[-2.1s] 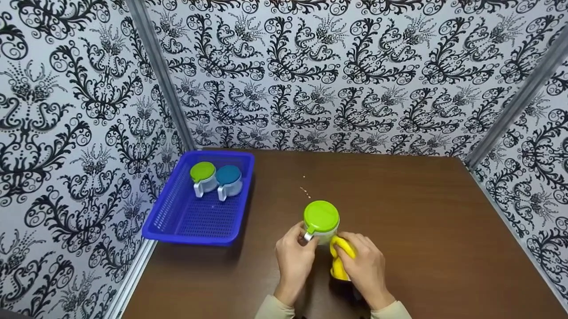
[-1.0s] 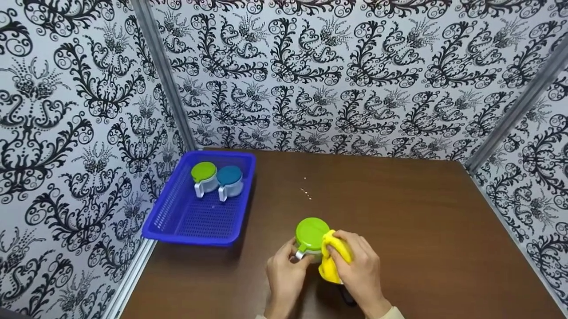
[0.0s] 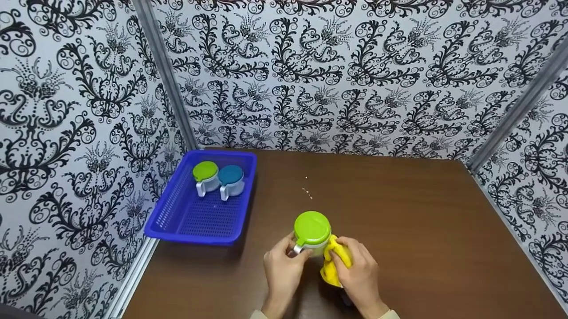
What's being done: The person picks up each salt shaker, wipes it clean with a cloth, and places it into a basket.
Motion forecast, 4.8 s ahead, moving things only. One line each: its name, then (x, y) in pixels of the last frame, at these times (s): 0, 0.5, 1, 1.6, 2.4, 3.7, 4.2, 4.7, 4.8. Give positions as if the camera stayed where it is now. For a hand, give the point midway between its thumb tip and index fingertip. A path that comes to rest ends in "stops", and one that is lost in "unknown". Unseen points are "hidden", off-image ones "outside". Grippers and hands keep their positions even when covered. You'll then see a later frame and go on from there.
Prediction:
salt shaker with green lid: (312, 233) (312, 235) (309, 239) (313, 244) (313, 240) (312, 245) (313, 246) (309, 239) (311, 237)
yellow cleaning cloth: (334, 262) (335, 266) (332, 263) (335, 259) (336, 262) (342, 253) (341, 255) (335, 268) (332, 278)
left hand: (308, 253) (307, 254) (304, 258) (307, 263) (307, 261) (307, 262) (306, 264) (301, 259) (303, 258)
right hand: (335, 249) (333, 253) (333, 249) (335, 248) (338, 251) (340, 242) (340, 243) (332, 257) (329, 262)

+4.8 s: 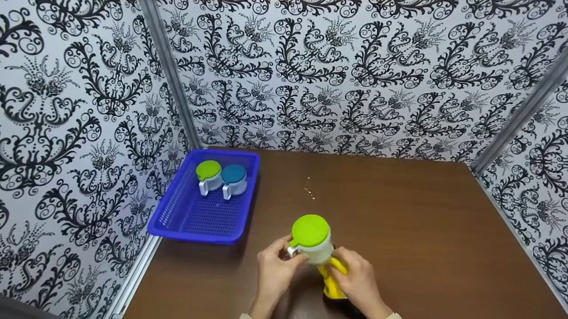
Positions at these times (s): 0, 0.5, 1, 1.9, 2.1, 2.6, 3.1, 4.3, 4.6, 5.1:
salt shaker with green lid: (312, 237) (314, 240) (314, 246) (318, 248) (319, 246) (317, 247) (319, 253) stops
yellow cleaning cloth: (333, 278) (338, 273) (346, 252) (346, 254) (343, 261) (343, 263) (351, 250) (348, 255) (344, 266) (346, 265)
left hand: (304, 258) (306, 259) (305, 263) (309, 266) (308, 265) (306, 265) (308, 271) stops
right hand: (330, 262) (333, 261) (346, 243) (346, 245) (342, 251) (339, 254) (350, 243) (349, 246) (345, 253) (345, 254)

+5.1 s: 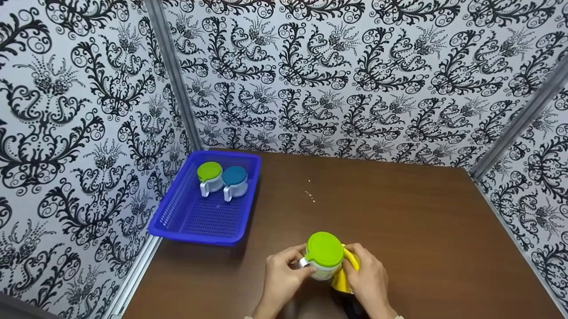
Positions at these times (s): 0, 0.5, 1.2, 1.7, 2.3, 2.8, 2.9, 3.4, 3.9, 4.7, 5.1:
salt shaker with green lid: (324, 254) (322, 254) (326, 252) (324, 247) (325, 249) (330, 256) (331, 258) (333, 262) (332, 259) (338, 270) (336, 269)
yellow cleaning cloth: (346, 269) (355, 247) (350, 246) (347, 260) (354, 245) (352, 245) (353, 246) (354, 255) (356, 253) (350, 244) (351, 251)
left hand: (312, 271) (310, 271) (315, 267) (314, 261) (313, 265) (317, 270) (318, 271) (318, 273) (317, 270) (322, 277) (320, 277)
right hand: (345, 257) (359, 237) (349, 236) (342, 247) (355, 236) (352, 241) (351, 242) (345, 249) (349, 246) (349, 247) (342, 253)

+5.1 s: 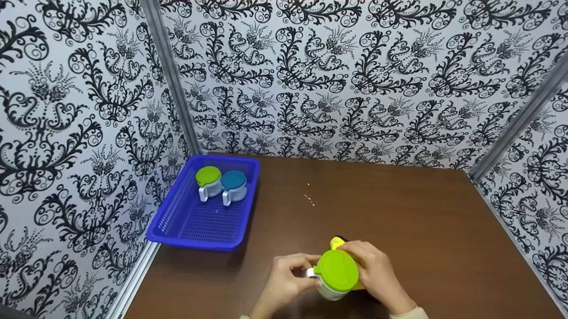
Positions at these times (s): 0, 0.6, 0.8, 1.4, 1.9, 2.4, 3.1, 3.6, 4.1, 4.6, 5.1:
salt shaker with green lid: (336, 274) (336, 274) (336, 273) (334, 269) (331, 267) (331, 269) (330, 267) (325, 262) (323, 253) (318, 253) (315, 251)
yellow cleaning cloth: (351, 255) (353, 256) (353, 254) (358, 256) (356, 265) (356, 268) (355, 267) (355, 265) (353, 250) (337, 250) (330, 254)
left hand: (320, 282) (320, 282) (319, 282) (318, 280) (315, 278) (315, 278) (314, 277) (312, 273) (311, 268) stops
right hand: (342, 258) (344, 259) (347, 256) (358, 250) (348, 256) (347, 259) (349, 257) (353, 254) (349, 243) (333, 252) (323, 260)

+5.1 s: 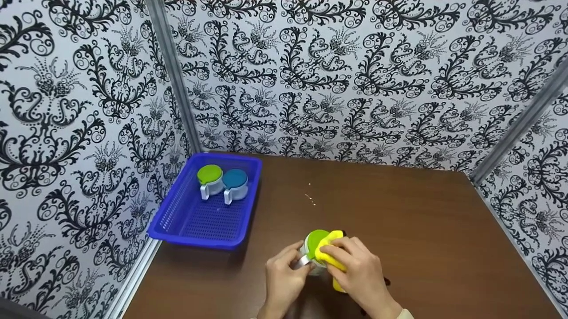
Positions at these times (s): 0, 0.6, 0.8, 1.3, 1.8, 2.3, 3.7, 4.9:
salt shaker with green lid: (316, 251) (321, 252) (322, 252) (320, 254) (319, 254) (322, 257) (321, 260) (326, 259)
yellow cleaning cloth: (331, 253) (348, 249) (347, 249) (339, 259) (336, 260) (349, 255) (338, 262) (351, 255)
right hand: (324, 260) (341, 245) (342, 245) (330, 253) (327, 258) (340, 248) (328, 261) (343, 248)

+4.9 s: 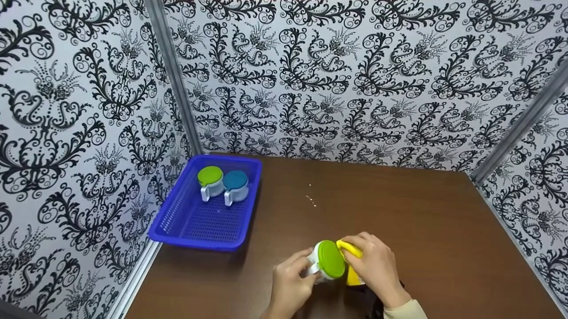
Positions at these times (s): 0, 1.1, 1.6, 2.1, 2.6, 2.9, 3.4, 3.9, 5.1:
salt shaker with green lid: (327, 261) (321, 264) (325, 263) (330, 264) (329, 267) (326, 269) (324, 270) (327, 268) (312, 253)
yellow cleaning cloth: (351, 256) (337, 265) (344, 260) (352, 255) (347, 256) (340, 261) (337, 265) (346, 262) (357, 265)
left hand: (319, 275) (319, 275) (318, 276) (320, 277) (324, 277) (322, 278) (322, 279) (320, 279) (304, 262)
right hand: (344, 249) (327, 263) (335, 255) (345, 248) (339, 250) (332, 257) (329, 262) (338, 256) (352, 249)

